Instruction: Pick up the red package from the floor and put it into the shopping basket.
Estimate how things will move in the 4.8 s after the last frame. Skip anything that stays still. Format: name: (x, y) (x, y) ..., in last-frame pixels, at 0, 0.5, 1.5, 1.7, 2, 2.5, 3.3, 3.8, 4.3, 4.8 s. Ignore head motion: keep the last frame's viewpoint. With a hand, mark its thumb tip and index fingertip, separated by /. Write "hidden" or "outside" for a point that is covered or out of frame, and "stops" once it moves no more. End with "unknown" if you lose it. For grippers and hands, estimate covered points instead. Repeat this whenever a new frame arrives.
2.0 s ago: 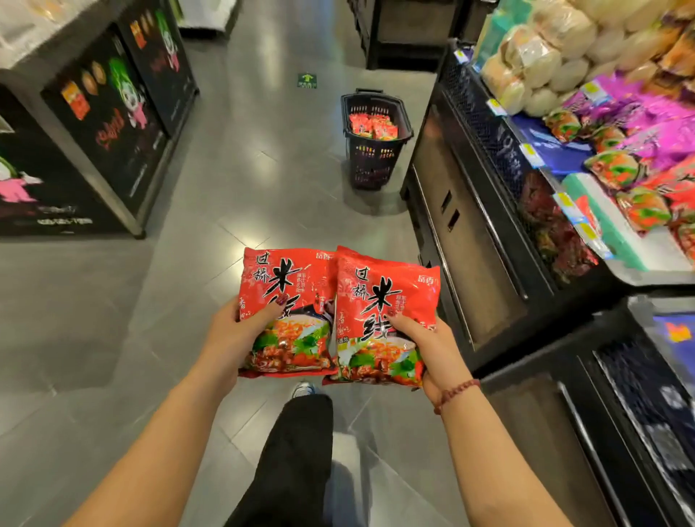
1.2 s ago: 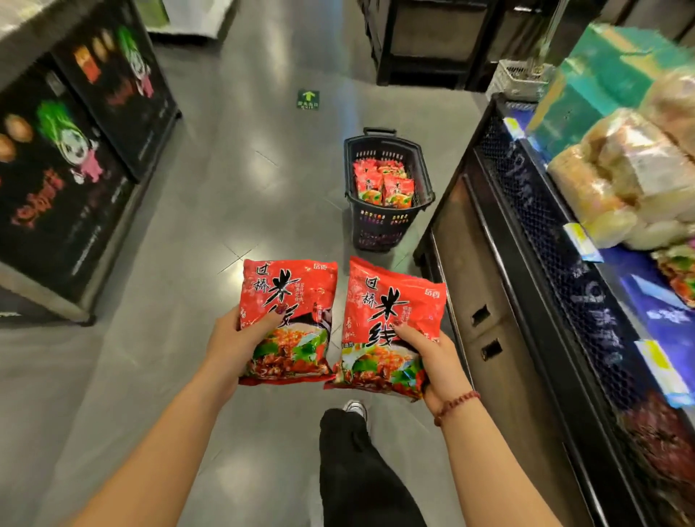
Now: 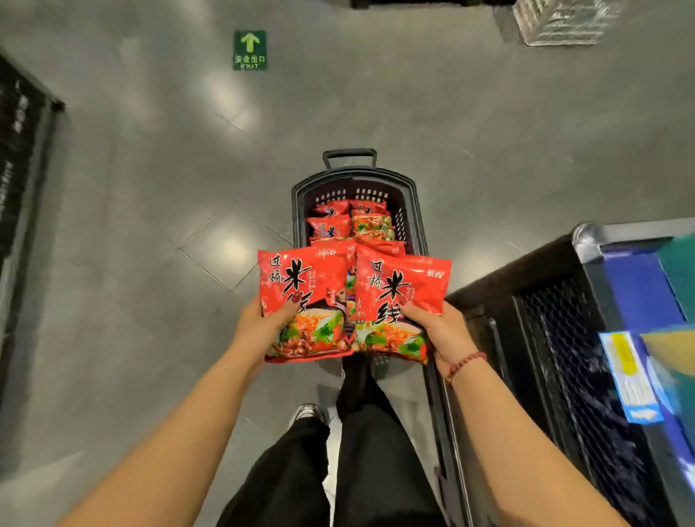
red rice noodle packet: (305, 303) (333, 286) (342, 288) (347, 287) (347, 287) (347, 287) hidden hidden hidden hidden
red rice noodle packet: (397, 303) (379, 277) (386, 287) (387, 284) (387, 284) (387, 284) hidden hidden hidden hidden
left hand: (298, 302)/(292, 295) (332, 286)/(327, 282) (353, 308)/(346, 274) (351, 301)/(350, 271) (350, 290)/(359, 263) (421, 398)/(440, 370) unknown
right hand: (398, 306)/(404, 299) (380, 282)/(384, 275) (368, 305)/(372, 277) (377, 302)/(384, 277) (389, 293)/(405, 270) (432, 441)/(481, 438) unknown

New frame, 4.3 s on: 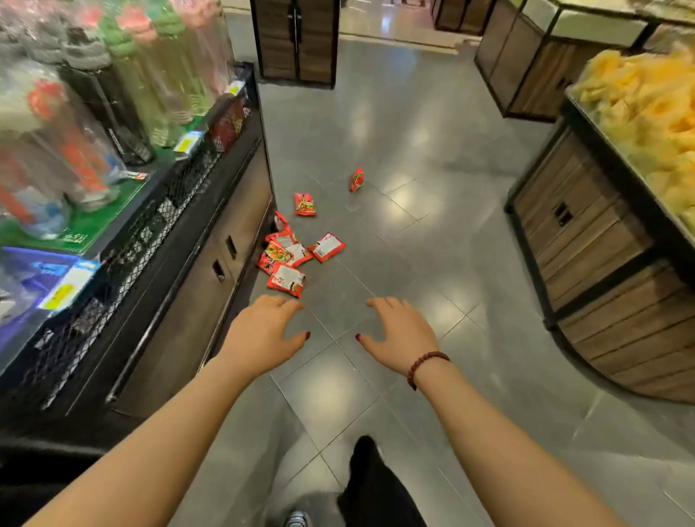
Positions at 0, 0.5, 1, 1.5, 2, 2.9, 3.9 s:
red rice noodle packet: (274, 255) (274, 255) (274, 255) (274, 255) (274, 255) (270, 253) (276, 300)
red rice noodle packet: (287, 279) (287, 279) (287, 279) (287, 279) (287, 279) (287, 279) (297, 305)
left hand: (310, 328)/(304, 300) (348, 217)/(338, 204) (301, 174)/(292, 171) (272, 159)/(257, 164) (287, 217)/(274, 225) (289, 277)/(279, 283) (276, 297)/(273, 303)
right hand: (357, 330)/(366, 300) (390, 210)/(391, 196) (344, 161)/(342, 152) (298, 147)/(288, 145) (288, 197)/(282, 196) (273, 257)/(271, 254) (298, 294)/(284, 295)

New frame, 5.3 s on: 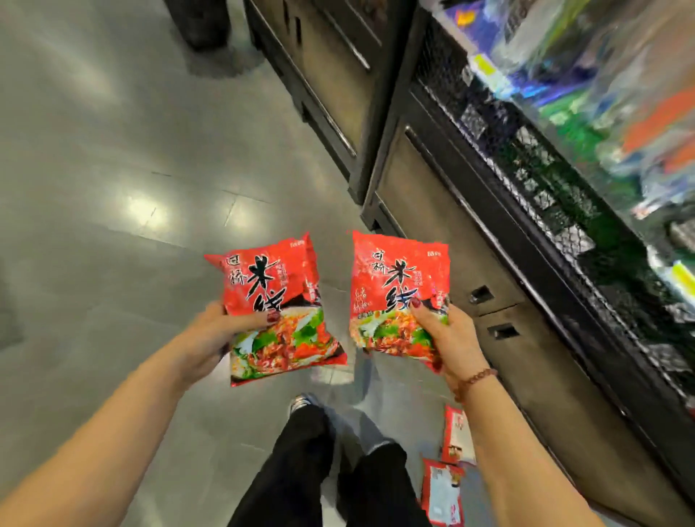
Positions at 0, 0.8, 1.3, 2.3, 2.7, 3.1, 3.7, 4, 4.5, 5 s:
red rice noodle packet: (277, 310) outside outside outside outside outside outside stops
red rice noodle packet: (399, 297) outside outside outside outside outside outside stops
left hand: (284, 335)/(275, 308) (98, 2)/outside outside outside outside outside outside outside outside outside
right hand: (408, 313)/(407, 306) outside outside outside outside outside outside outside outside outside

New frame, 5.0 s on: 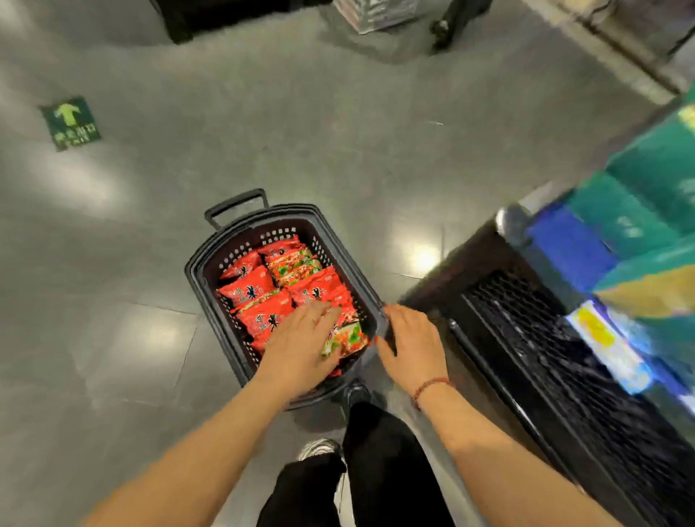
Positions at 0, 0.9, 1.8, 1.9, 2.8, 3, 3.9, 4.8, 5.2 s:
left hand: (337, 351)/(335, 315) outside unknown

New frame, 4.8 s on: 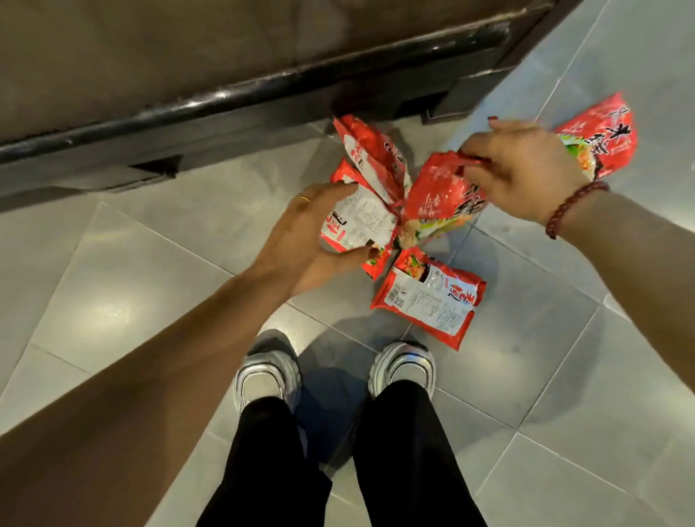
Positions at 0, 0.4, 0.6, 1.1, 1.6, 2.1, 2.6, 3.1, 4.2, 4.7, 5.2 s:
red rice noodle packet: (443, 198) (357, 241) (310, 237) (258, 237) (221, 262) (10, 400) hidden hidden hidden hidden hidden
red rice noodle packet: (372, 159) (372, 159) (372, 159) (336, 181) (304, 201) (192, 267) hidden hidden hidden hidden hidden
left hand: (371, 257)/(352, 191) (365, 276)/(355, 223) (313, 268)/(301, 234) (267, 263)/(265, 241) (236, 283)/(233, 265) (50, 426)/(32, 400) unknown
right hand: (464, 165)/(463, 155) (365, 201)/(373, 200) (374, 185)/(401, 144) (330, 215)/(362, 145) (315, 214)/(341, 171) (221, 287)/(260, 253) unknown

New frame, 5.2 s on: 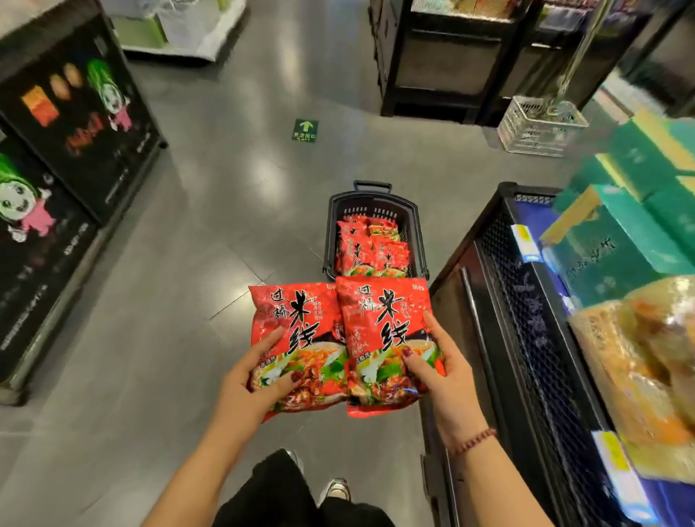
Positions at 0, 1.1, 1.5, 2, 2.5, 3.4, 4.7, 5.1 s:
red rice noodle packet: (300, 346) (355, 160) (356, 182) (354, 208) (356, 207) (368, 143) hidden hidden
red rice noodle packet: (389, 342) (400, 143) (390, 170) (380, 205) (382, 207) (390, 146) hidden hidden
left hand: (300, 375)/(286, 330) (350, 178)/(345, 161) (353, 199)/(349, 184) (354, 225)/(350, 207) (361, 228)/(361, 209) (387, 171)/(398, 171) outside unknown
right hand: (401, 356)/(421, 316) (403, 174)/(415, 157) (393, 195)/(404, 182) (382, 224)/(390, 216) (374, 232)/(378, 218) (400, 196)/(421, 194) unknown

